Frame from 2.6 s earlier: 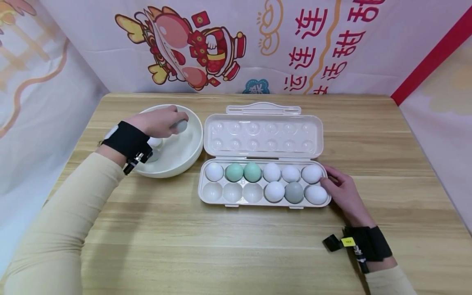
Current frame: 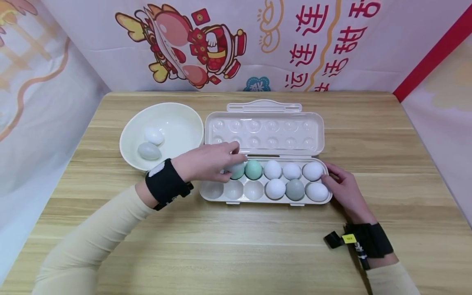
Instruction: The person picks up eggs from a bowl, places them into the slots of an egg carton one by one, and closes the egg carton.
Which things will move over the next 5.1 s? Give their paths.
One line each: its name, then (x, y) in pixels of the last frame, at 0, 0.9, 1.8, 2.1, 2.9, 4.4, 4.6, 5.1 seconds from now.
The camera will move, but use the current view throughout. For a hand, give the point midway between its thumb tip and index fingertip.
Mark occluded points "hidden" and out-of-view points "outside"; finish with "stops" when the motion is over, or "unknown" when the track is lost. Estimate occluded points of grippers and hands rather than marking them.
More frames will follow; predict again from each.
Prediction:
gray-green egg: (235, 168) (254, 190) stops
left hand: (235, 169) (252, 187) (253, 187) (252, 188) (238, 170) (187, 127) (178, 128) (163, 131)

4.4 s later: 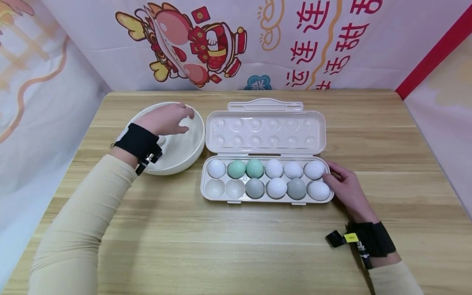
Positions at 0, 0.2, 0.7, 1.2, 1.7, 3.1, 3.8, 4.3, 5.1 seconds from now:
white egg: (156, 135) (156, 135) (156, 135) (158, 134) (159, 134) (177, 131) (190, 134) (212, 143) (232, 175)
left hand: (187, 126) (179, 127) (164, 130) (161, 138) (161, 138) (181, 136) (194, 138) (213, 148) (234, 178)

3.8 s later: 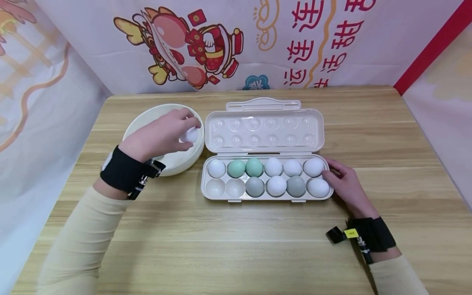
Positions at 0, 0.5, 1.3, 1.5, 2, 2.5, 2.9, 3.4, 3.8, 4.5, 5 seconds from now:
white egg: (189, 134) (210, 144) (231, 174) (234, 186) stops
left hand: (193, 138) (212, 148) (233, 178) (235, 187) (235, 193) (237, 191) (236, 190) (238, 189) (234, 182) (199, 157) (177, 149)

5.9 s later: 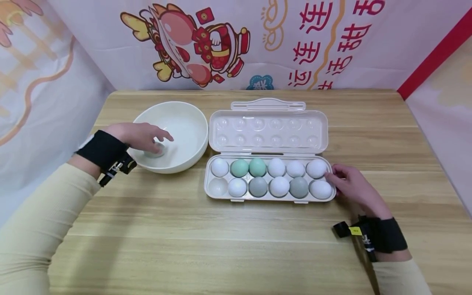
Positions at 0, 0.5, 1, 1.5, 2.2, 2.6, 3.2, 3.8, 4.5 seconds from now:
gray-green egg: (155, 149) (155, 145) (154, 144) (154, 145) (155, 144) (162, 128) (189, 138) (213, 162) (222, 182)
left hand: (165, 147) (160, 146) (158, 144) (157, 142) (155, 142) (162, 129) (190, 141) (214, 163) (220, 180)

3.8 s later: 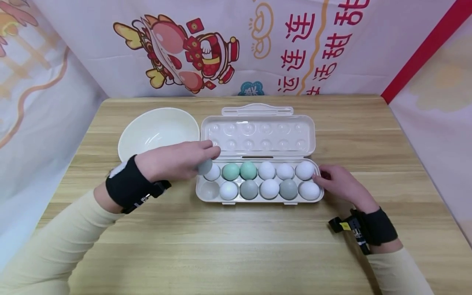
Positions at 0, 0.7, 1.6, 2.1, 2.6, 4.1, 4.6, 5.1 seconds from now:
gray-green egg: (204, 165) (213, 185) (210, 191) stops
left hand: (205, 166) (211, 183) (209, 185) (209, 185) (205, 186) (204, 182) stops
right hand: (309, 179) (309, 179) (307, 176) (308, 177) (308, 178) (288, 120) (291, 123) (292, 125)

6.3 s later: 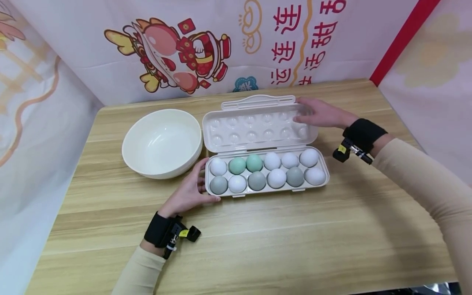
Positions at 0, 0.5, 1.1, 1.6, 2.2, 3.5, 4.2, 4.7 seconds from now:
white plastic egg carton lid: (260, 128) (262, 128) (262, 128) (264, 130) (265, 132) (264, 141) (265, 154) (267, 159)
right hand: (290, 110) (296, 111) (299, 108) (300, 107) (301, 114) (306, 138) (306, 155) (305, 163)

